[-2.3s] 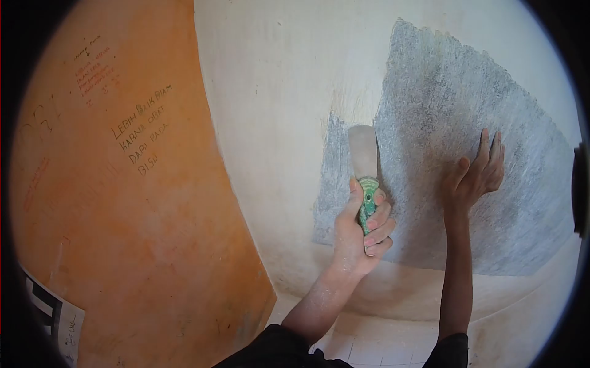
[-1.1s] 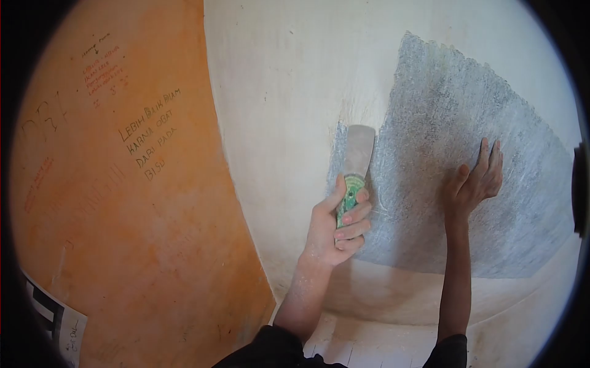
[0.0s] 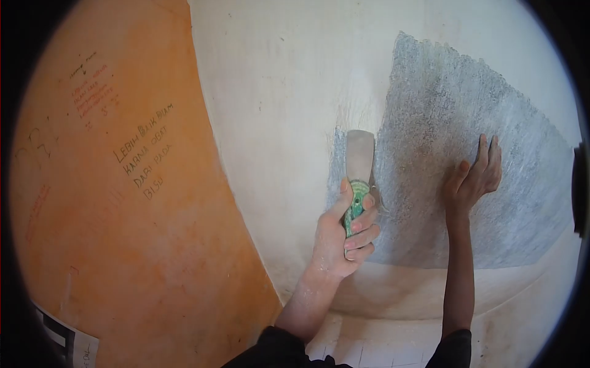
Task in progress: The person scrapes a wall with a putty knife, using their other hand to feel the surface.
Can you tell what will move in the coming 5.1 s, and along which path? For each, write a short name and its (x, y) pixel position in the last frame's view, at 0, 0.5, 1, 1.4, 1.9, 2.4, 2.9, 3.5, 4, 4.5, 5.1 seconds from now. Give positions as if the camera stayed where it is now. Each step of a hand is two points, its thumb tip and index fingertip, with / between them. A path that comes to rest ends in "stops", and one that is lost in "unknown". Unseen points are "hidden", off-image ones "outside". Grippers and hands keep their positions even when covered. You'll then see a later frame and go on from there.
green-handled putty knife: (358, 183) (365, 186) (362, 200) (368, 181) (373, 193) (377, 186) (381, 187) (379, 186) (374, 182) (367, 176) (344, 191)
left hand: (338, 191)/(363, 210) (346, 191)/(367, 213) (350, 190)/(372, 212) (352, 186)/(376, 207) (356, 194)/(383, 213) (360, 186)/(388, 203) (365, 187)/(391, 205) (363, 185)/(390, 204) (357, 182)/(386, 202) (346, 173)/(374, 193) (329, 191)/(341, 208)

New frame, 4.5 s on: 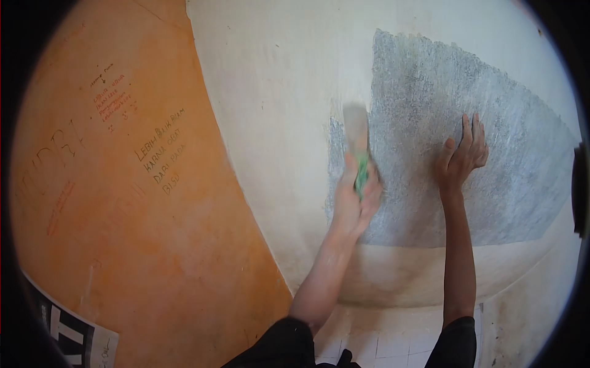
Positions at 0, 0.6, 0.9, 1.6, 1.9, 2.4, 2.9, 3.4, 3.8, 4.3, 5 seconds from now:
green-handled putty knife: (360, 155) (342, 171) (345, 158) (344, 123) (337, 148) (334, 104) (344, 133) (345, 186) (344, 145) (346, 167) (359, 182)
left hand: (342, 155)/(369, 170) (329, 174)/(341, 186) (332, 161)/(346, 177) (329, 133)/(343, 148) (323, 147)/(336, 163) (320, 122)/(335, 134) (326, 134)/(345, 146) (349, 194)/(334, 177) (352, 160)/(342, 146) (352, 164)/(340, 153) (365, 179)/(353, 171)
right hand: (451, 138)/(466, 117) (454, 137)/(467, 116) (453, 137)/(467, 115) (452, 137)/(465, 116) (453, 140)/(465, 118) (452, 143)/(463, 121) (451, 145)/(464, 126) (453, 148)/(465, 128) stops

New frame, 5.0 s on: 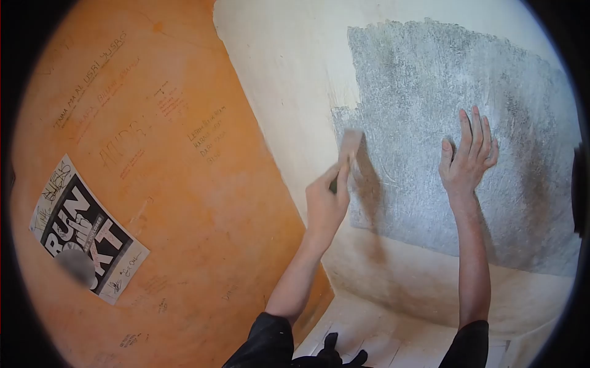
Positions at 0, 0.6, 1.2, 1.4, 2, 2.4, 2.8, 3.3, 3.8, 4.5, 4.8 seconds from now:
green-handled putty knife: (342, 164) (336, 92) (353, 161) (337, 76) (337, 81) (342, 142) (333, 73) (320, 137) (325, 154) (334, 170) (322, 97)
left hand: (344, 160)/(341, 154) (344, 105)/(342, 102) (355, 154)/(352, 147) (346, 85)/(343, 96) (343, 75)/(339, 98) (347, 145)/(343, 140) (338, 82)/(337, 90) (326, 141)/(324, 143) (329, 158)/(328, 156) (335, 164)/(335, 160) (322, 100)/(321, 106)

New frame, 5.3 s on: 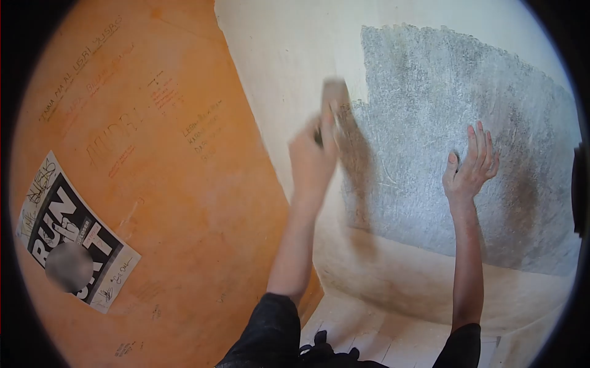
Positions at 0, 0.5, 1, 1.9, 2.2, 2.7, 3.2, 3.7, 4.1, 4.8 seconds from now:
green-handled putty knife: (327, 116) (335, 140) (337, 179) (333, 151) (327, 148) (330, 128) (331, 146) (330, 151) (324, 112) (334, 138)
left hand: (328, 116)/(327, 119) (336, 141)/(334, 133) (329, 177)/(349, 181) (327, 146)/(327, 158) (321, 148)/(320, 161) (322, 134)/(322, 148) (325, 148)/(324, 162) (323, 140)/(322, 153) (319, 122)/(321, 134) (324, 134)/(327, 151)

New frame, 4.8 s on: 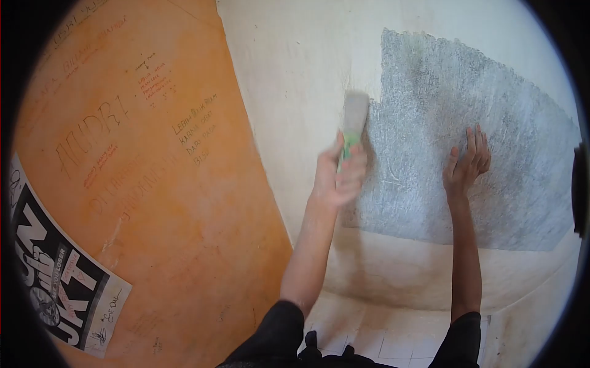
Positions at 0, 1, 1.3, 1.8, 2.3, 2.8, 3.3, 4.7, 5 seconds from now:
green-handled putty knife: (351, 136) (356, 111) (361, 168) (370, 166) (374, 112) (372, 138) (380, 84) (370, 74) (354, 157)
left hand: (338, 132)/(347, 149) (343, 119)/(355, 133) (346, 157)/(358, 172) (356, 157)/(367, 174) (360, 116)/(373, 134) (355, 141)/(368, 160) (363, 90)/(383, 108) (356, 81)/(373, 95) (340, 153)/(350, 170)

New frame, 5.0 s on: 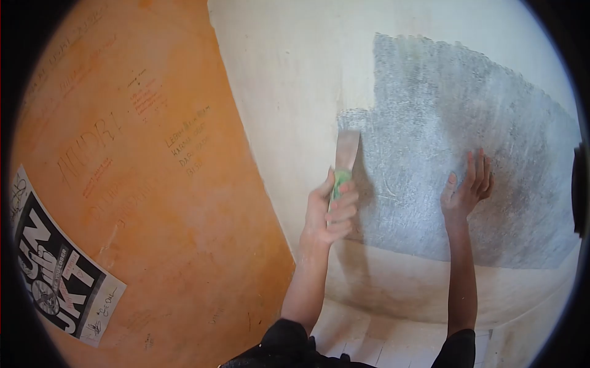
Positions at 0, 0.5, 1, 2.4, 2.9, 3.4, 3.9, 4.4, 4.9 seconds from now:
green-handled putty knife: (343, 173) (323, 106) (336, 133) (338, 158) (336, 125) (341, 151) (347, 165) (336, 154) (334, 158)
left hand: (329, 168)/(338, 187) (313, 113)/(321, 131) (319, 127)/(343, 151) (298, 222)/(282, 204) stops
right hand: (453, 173)/(470, 152) (452, 170)/(471, 151) (443, 174)/(462, 162) (338, 153)/(329, 169) (334, 138)/(328, 158) (339, 156)/(333, 175) (360, 167)/(340, 181) (349, 152)/(326, 170) (347, 159)/(324, 177)

